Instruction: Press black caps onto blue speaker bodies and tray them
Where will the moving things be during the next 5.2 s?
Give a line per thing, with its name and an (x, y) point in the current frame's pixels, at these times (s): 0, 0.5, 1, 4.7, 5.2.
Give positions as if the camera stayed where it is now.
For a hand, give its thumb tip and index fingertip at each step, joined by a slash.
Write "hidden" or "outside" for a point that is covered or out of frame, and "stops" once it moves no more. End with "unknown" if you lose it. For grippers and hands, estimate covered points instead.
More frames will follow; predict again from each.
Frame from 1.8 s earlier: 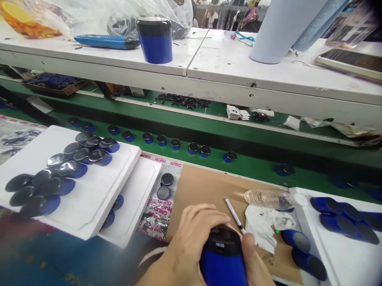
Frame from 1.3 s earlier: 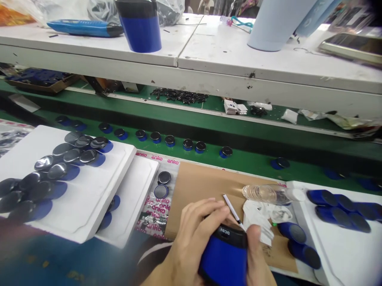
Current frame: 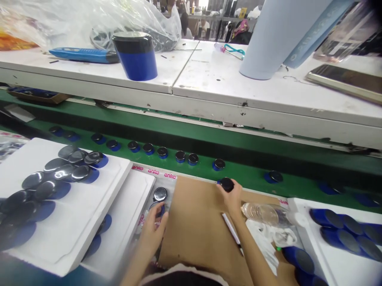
blue speaker with black cap: (226, 185) (230, 170) (221, 165) stops
blue speaker with black cap: (160, 195) (161, 195) (184, 201) (162, 192) (155, 197)
left hand: (167, 210)/(165, 204) (164, 200)/(158, 189) (178, 198)/(182, 190) (169, 194)/(167, 186) (47, 228)/(13, 228)
right hand: (222, 181)/(227, 177) (227, 167)/(232, 164) (211, 216)/(211, 201) unknown

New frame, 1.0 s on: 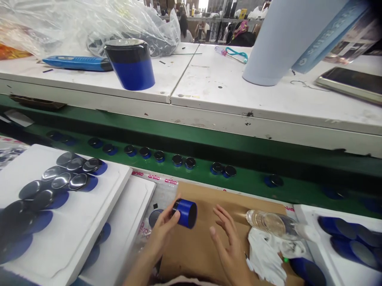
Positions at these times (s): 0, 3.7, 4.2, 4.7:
blue speaker with black cap: (185, 213) (163, 199) (156, 205) (156, 205)
left hand: (179, 209)/(183, 199) (170, 202)/(168, 193) (43, 241)/(8, 243) (29, 255)/(28, 253)

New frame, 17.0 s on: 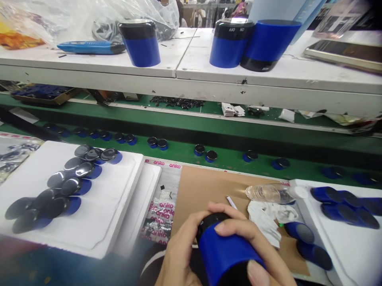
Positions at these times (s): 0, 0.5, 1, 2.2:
blue speaker with black cap: (226, 250) (228, 255) (220, 250) (223, 208)
left hand: (214, 233)/(216, 211) (237, 272)/(226, 217) (214, 244)/(219, 212) (81, 200)/(68, 197)

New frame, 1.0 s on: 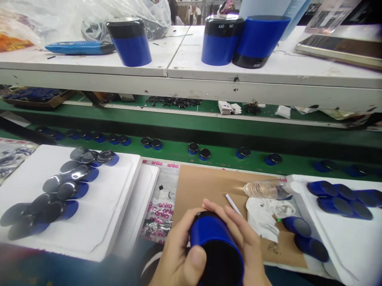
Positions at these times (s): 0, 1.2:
blue speaker with black cap: (215, 248) (221, 206)
left hand: (207, 243)/(215, 210) (78, 204)/(64, 201)
right hand: (202, 260)/(214, 210) (216, 208)/(219, 197)

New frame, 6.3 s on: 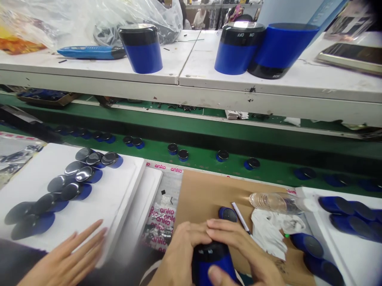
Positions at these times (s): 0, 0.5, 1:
blue speaker with black cap: (213, 265) (222, 274) (204, 246)
left hand: (130, 268)/(140, 242) (124, 246)/(134, 243) (108, 243)/(118, 243)
right hand: (210, 268)/(209, 240) (265, 216)/(263, 262) (212, 222)/(196, 214)

